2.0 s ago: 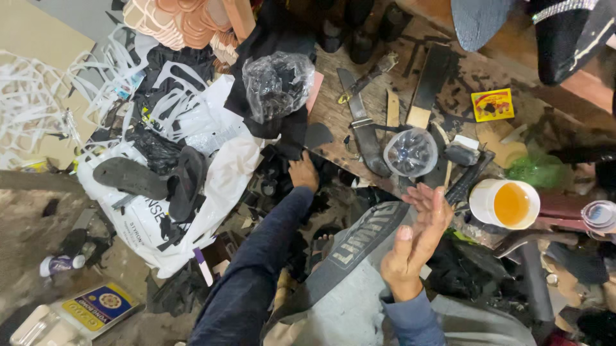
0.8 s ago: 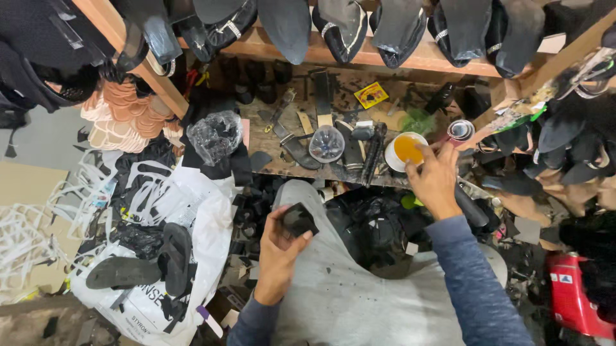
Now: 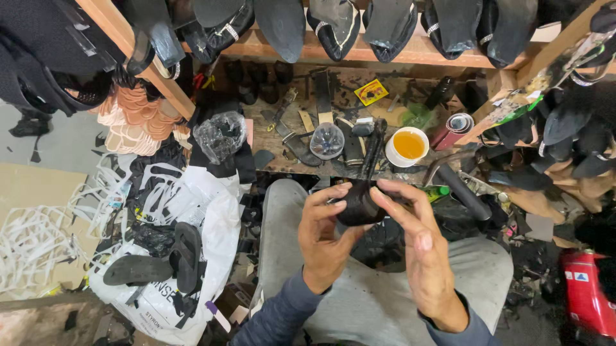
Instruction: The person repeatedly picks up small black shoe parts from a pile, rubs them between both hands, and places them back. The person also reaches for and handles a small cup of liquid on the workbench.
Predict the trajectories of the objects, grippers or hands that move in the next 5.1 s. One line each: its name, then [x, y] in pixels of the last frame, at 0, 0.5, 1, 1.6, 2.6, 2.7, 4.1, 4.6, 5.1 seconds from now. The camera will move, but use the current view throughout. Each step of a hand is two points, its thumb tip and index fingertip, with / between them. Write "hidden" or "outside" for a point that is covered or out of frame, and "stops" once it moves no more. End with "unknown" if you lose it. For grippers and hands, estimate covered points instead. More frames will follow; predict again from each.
black block heel: [360, 205] [359, 209] [355, 210] [347, 210] [344, 209] [344, 209] [337, 190] [343, 191] [251, 137]
left hand: [371, 228]/[344, 206] [371, 235]/[346, 215] [357, 232]/[341, 200] [334, 216]/[347, 188] [336, 182]/[356, 198] [337, 179]/[355, 199] [314, 182]/[336, 172] [322, 183]/[342, 173] [252, 140]/[252, 133]
right hand: [418, 233]/[376, 194] [391, 241]/[374, 191] [382, 245]/[365, 198] [369, 240]/[359, 189] [366, 240]/[350, 196] [368, 237]/[350, 197] [359, 227]/[352, 194] [363, 219]/[349, 187] [364, 196]/[362, 162]

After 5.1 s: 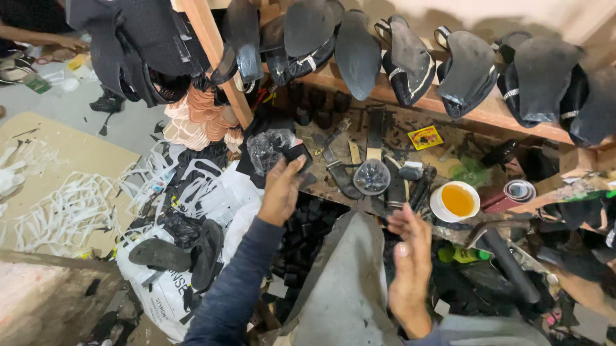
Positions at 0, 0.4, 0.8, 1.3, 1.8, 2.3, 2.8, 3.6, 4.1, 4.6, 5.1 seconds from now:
black block heel: [297, 157] [277, 102] [281, 105] [284, 104] [286, 103] [289, 101] [286, 103] hidden hidden hidden hidden
black block heel: hidden hidden hidden hidden hidden hidden hidden hidden [317, 253] [281, 246] [338, 245]
left hand: [298, 160]/[299, 153] [289, 105]/[270, 93] [292, 111]/[275, 98] [285, 115]/[273, 93] [290, 105]/[266, 80] [296, 107]/[272, 81] [293, 110]/[276, 79] [324, 221]/[322, 210] [306, 251]/[311, 244] [283, 255]/[278, 234] [331, 261]/[330, 236]
right hand: [404, 244]/[407, 208] [349, 245]/[360, 213] [350, 245]/[364, 216] [353, 240]/[367, 212] [349, 239]/[364, 210] [355, 239]/[370, 212] [358, 238]/[374, 211] [355, 220]/[376, 189] [350, 211]/[365, 183] [450, 218]/[475, 193] [456, 206]/[465, 206]

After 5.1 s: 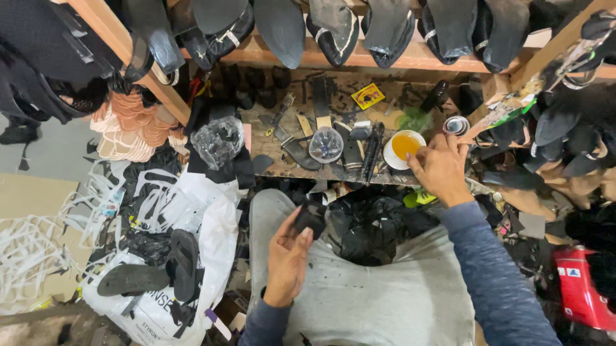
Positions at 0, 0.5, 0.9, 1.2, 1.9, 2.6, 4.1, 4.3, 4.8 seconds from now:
black block heel: [310, 218] [358, 205] [351, 206] [353, 209] [354, 214] [348, 213] [343, 203] [336, 200] [344, 197]
left hand: [306, 234]/[300, 211] [367, 228]/[346, 201] [363, 229]/[341, 208] [362, 232]/[345, 202] [347, 229]/[344, 192] [323, 208]/[352, 192] [319, 185]/[346, 188] [311, 183]/[339, 187] [314, 188]/[342, 182]
right hand: [408, 153]/[416, 152] [410, 236]/[372, 189] [385, 243]/[371, 195] [396, 244]/[370, 200] [388, 250]/[369, 202] [376, 256]/[358, 212] [360, 249]/[347, 214] [372, 242]/[360, 211] [347, 246]/[351, 209]

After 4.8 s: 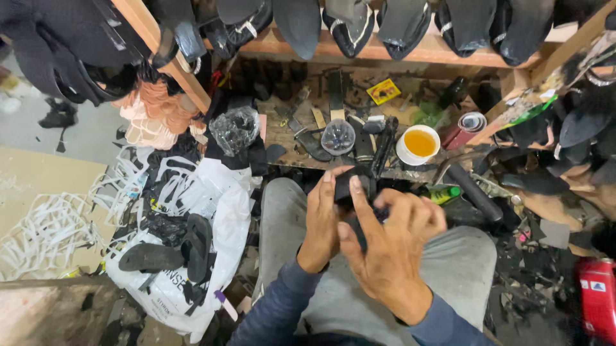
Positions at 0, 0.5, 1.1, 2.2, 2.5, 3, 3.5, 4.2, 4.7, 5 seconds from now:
black block heel: [352, 186] [333, 198] [357, 190] [345, 201] [340, 188] [315, 80] [322, 78] [318, 73] stops
small thin tool with yellow end: [296, 105] [296, 105] [296, 105] [296, 105] [296, 105] hidden hidden [300, 96] [330, 86] [373, 91]
black sharpening board with wooden end: [336, 94] [336, 94] [336, 94] [336, 94] [336, 94] [336, 94] [336, 94] [336, 94] [336, 94] [344, 81]
left hand: [323, 175]/[351, 172] [333, 214]/[336, 190] [370, 214]/[346, 185] [348, 217]/[334, 187] [346, 205]/[327, 177] [324, 89]/[301, 71] [324, 84]/[302, 68] [295, 119]/[289, 110] [316, 110]/[311, 104] [350, 91]/[338, 90]
right hand: [349, 229]/[355, 194] [411, 157]/[424, 140] [408, 228]/[373, 188] [363, 234]/[356, 200] [353, 227]/[341, 210] [374, 173]/[378, 142] [365, 185]/[370, 149] [366, 173]/[374, 137] [370, 171]/[380, 135] [368, 167]/[378, 131]

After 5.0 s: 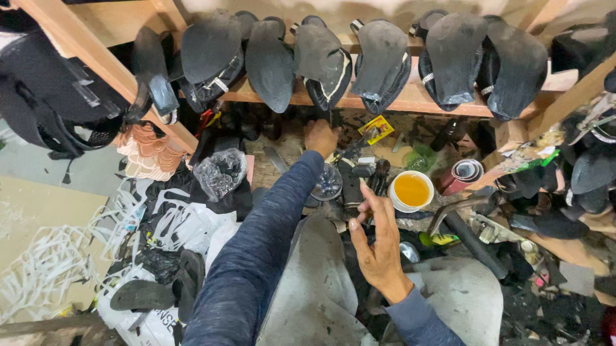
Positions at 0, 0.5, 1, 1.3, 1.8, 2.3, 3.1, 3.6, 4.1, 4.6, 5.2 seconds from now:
black block heel: hidden hidden hidden hidden hidden hidden hidden hidden [251, 271] [303, 267] [340, 254]
black sharpening board with wooden end: [334, 121] [346, 135] stops
knife with curved black wrapped handle: [279, 163] [285, 171] [290, 176] [288, 174] [354, 135] [373, 139] stops
left hand: [344, 127]/[333, 125] [303, 142]/[301, 137] [310, 184]/[280, 175] [308, 179]/[300, 176] [350, 149]/[346, 131] [342, 192]/[341, 174] [290, 291]/[289, 284] [283, 257]/[255, 250] [243, 276]/[245, 258] [280, 278]/[298, 256] [347, 277]/[327, 244]
right hand: [353, 221]/[362, 183] [365, 218]/[380, 182] [363, 207]/[377, 176] [366, 205]/[381, 175] [370, 210]/[391, 177] [383, 207]/[410, 176] [540, 255]/[565, 245] [562, 269]/[596, 256] [489, 236]/[541, 215] [403, 203]/[415, 182] [404, 281]/[385, 240]

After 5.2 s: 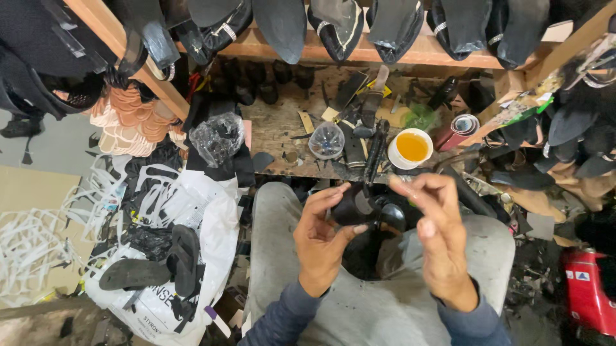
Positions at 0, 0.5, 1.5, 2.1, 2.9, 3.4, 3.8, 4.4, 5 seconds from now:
black block heel: [353, 206] [358, 212] [350, 217] [348, 216] [342, 225] [338, 198] [335, 193] [302, 165] [294, 92]
left hand: [360, 227]/[341, 197] [366, 236]/[344, 212] [328, 223]/[345, 194] [319, 207]/[351, 195] [330, 197]/[345, 216] [310, 188]/[337, 181] [309, 196]/[331, 178] [296, 172]/[305, 161] [302, 102]/[281, 90]
right hand: [425, 218]/[401, 187] [390, 250]/[374, 203] [380, 252]/[361, 209] [369, 255]/[352, 216] [369, 251]/[349, 221] [361, 250]/[346, 216] [352, 242]/[344, 209] [417, 179]/[420, 147] [407, 184]/[422, 158]

